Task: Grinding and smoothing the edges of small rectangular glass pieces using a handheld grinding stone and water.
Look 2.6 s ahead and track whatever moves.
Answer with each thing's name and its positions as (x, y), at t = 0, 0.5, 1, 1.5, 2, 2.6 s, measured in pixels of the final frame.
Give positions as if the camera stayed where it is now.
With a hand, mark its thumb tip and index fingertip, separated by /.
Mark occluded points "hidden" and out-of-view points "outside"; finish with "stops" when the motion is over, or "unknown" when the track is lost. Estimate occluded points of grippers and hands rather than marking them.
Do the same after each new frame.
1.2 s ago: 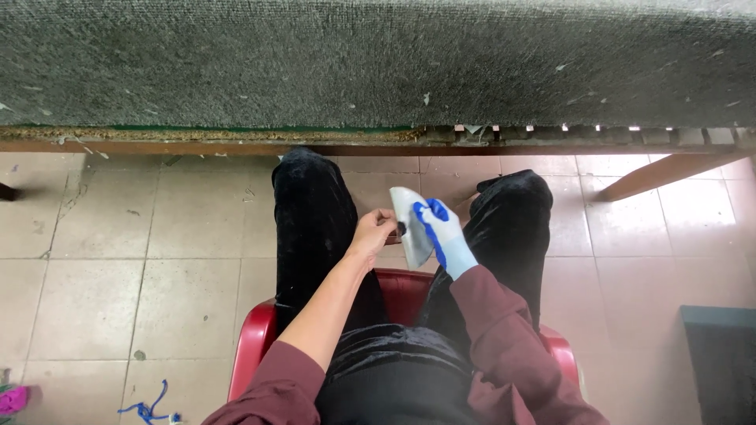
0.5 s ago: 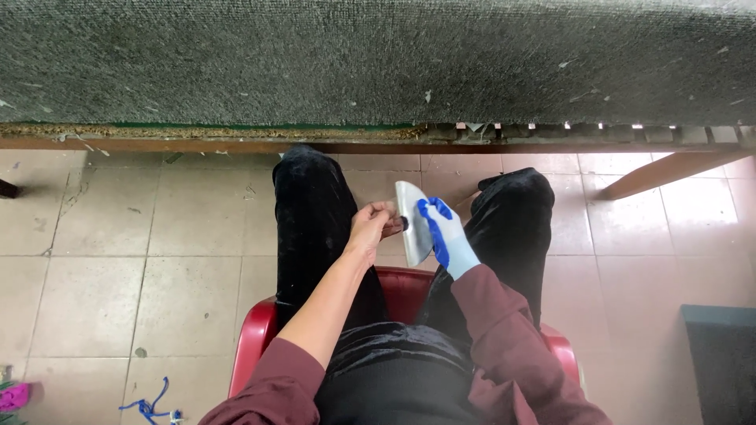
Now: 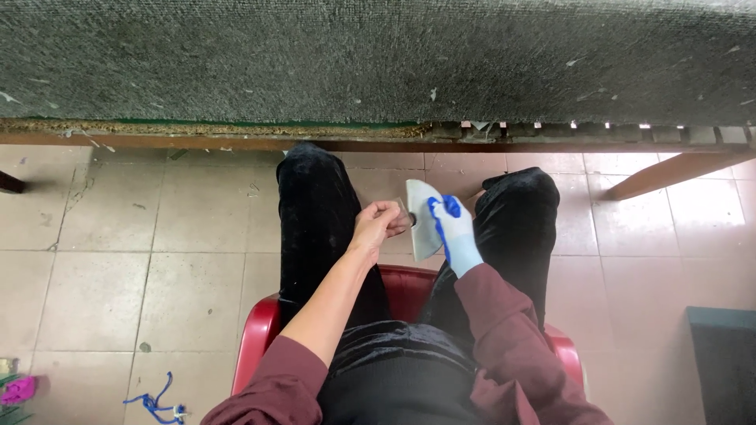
small rectangular glass piece: (400, 216) (391, 209) (395, 206) (391, 210) (399, 210) (424, 42)
left hand: (398, 211)/(396, 207) (393, 204)/(388, 202) (394, 202)/(386, 201) (396, 207)/(387, 204) (396, 206)/(388, 204) (415, 37)/(415, 27)

